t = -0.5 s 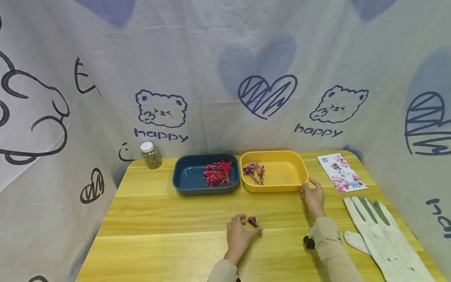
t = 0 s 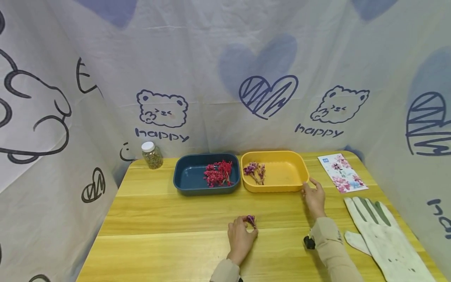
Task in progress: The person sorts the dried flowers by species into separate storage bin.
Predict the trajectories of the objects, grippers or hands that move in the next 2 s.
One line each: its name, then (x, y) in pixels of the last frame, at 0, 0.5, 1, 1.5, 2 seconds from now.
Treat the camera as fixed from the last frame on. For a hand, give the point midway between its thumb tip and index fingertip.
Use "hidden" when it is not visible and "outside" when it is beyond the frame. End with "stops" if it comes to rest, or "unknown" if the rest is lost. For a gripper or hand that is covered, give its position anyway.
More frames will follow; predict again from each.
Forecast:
purple dried flower sprig: (251, 220) (251, 217) (251, 205) (249, 174) (252, 169)
left hand: (249, 219) (247, 219) (247, 206) (247, 178) (250, 175)

